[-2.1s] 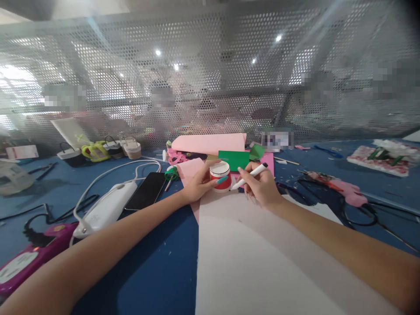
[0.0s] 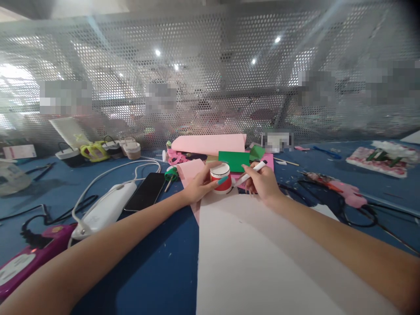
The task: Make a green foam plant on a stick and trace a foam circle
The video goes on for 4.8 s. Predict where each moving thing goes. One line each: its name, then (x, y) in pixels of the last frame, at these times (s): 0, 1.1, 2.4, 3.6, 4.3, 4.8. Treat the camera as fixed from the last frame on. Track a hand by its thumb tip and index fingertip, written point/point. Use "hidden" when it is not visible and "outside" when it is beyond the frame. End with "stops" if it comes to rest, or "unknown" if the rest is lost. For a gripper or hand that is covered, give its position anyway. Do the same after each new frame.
right hand: (241, 165)/(250, 175) (239, 161)/(245, 172) (236, 162)/(240, 171) (241, 165)/(246, 173) (242, 174)/(248, 181) (242, 177)/(247, 187)

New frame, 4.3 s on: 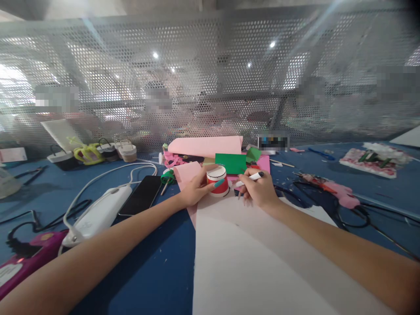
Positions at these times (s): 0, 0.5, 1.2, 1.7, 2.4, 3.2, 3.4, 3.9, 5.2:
white marker with black end: (248, 180) (247, 184) (244, 188) (249, 190) (233, 200) (236, 198) (238, 195) (245, 188) (225, 203)
right hand: (238, 176)/(244, 184) (238, 180)/(243, 190) (233, 183)/(241, 195) (237, 182)/(246, 197) (221, 201)/(223, 205) (227, 198)/(230, 205) (229, 196)/(235, 203) (232, 187)/(240, 196) (219, 206)/(218, 205)

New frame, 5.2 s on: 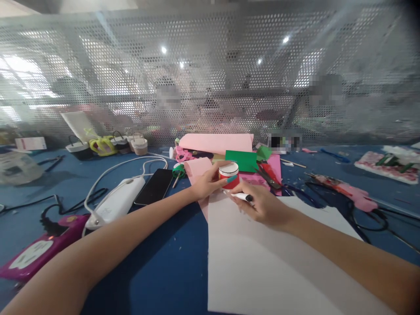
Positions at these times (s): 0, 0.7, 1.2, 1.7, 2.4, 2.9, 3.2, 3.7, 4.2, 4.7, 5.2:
white marker with black end: (240, 196) (238, 199) (247, 197) (255, 190) (262, 182) (269, 159) (267, 154) (254, 152) (254, 156) (250, 160) (248, 159)
right hand: (233, 199)/(233, 198) (234, 200)/(232, 202) (244, 200)/(243, 203) (253, 194)/(253, 199) (258, 181)/(258, 187) (272, 149)/(269, 160) (272, 142)/(265, 152) (252, 143)/(251, 155) (252, 146)/(254, 159) (244, 154)/(248, 164) (240, 153)/(246, 165)

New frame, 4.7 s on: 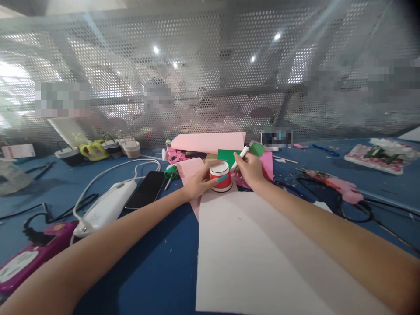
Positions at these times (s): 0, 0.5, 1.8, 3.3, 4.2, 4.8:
white marker with black end: (240, 159) (238, 158) (243, 160) (239, 159) (245, 159) (235, 181)
right hand: (234, 153)/(238, 163) (230, 153)/(236, 164) (240, 159)/(242, 165) (235, 156)/(239, 165) (243, 155)/(243, 163) (222, 178)/(221, 180)

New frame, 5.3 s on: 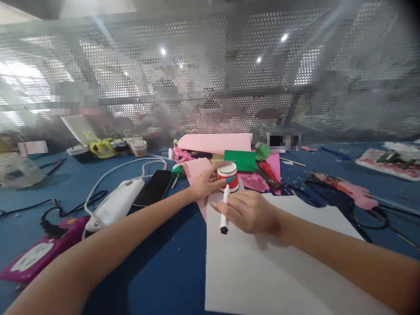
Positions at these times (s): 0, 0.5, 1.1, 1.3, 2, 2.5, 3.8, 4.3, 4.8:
white marker with black end: (225, 210) (244, 193) (225, 202) (221, 205) (225, 210) (222, 209) (278, 142) (238, 150) (225, 156)
right hand: (222, 207)/(219, 208) (241, 197)/(234, 196) (224, 205)/(218, 203) (221, 205)/(216, 205) (224, 212)/(222, 213) (222, 213)/(218, 216) (283, 131)/(271, 142) (234, 140)/(240, 149) (218, 152)/(224, 159)

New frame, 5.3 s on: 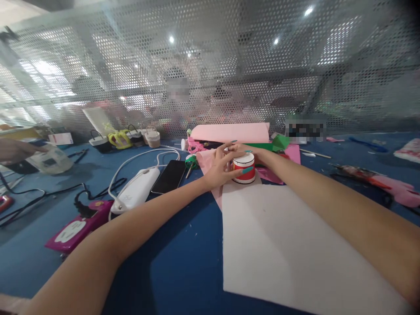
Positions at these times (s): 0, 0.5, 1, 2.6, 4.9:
white marker with black end: (231, 150) (228, 148) (225, 147) hidden (296, 87)
red and white paper cup: (244, 168) (244, 168) (245, 168) (246, 167) (196, 169)
white foam sheet: (285, 231) (285, 231) (285, 231) (285, 231) (283, 192)
left hand: (244, 172)/(244, 155) (245, 172)/(245, 155) (245, 171)/(245, 155) (246, 169)/(247, 153) (204, 157)/(197, 159)

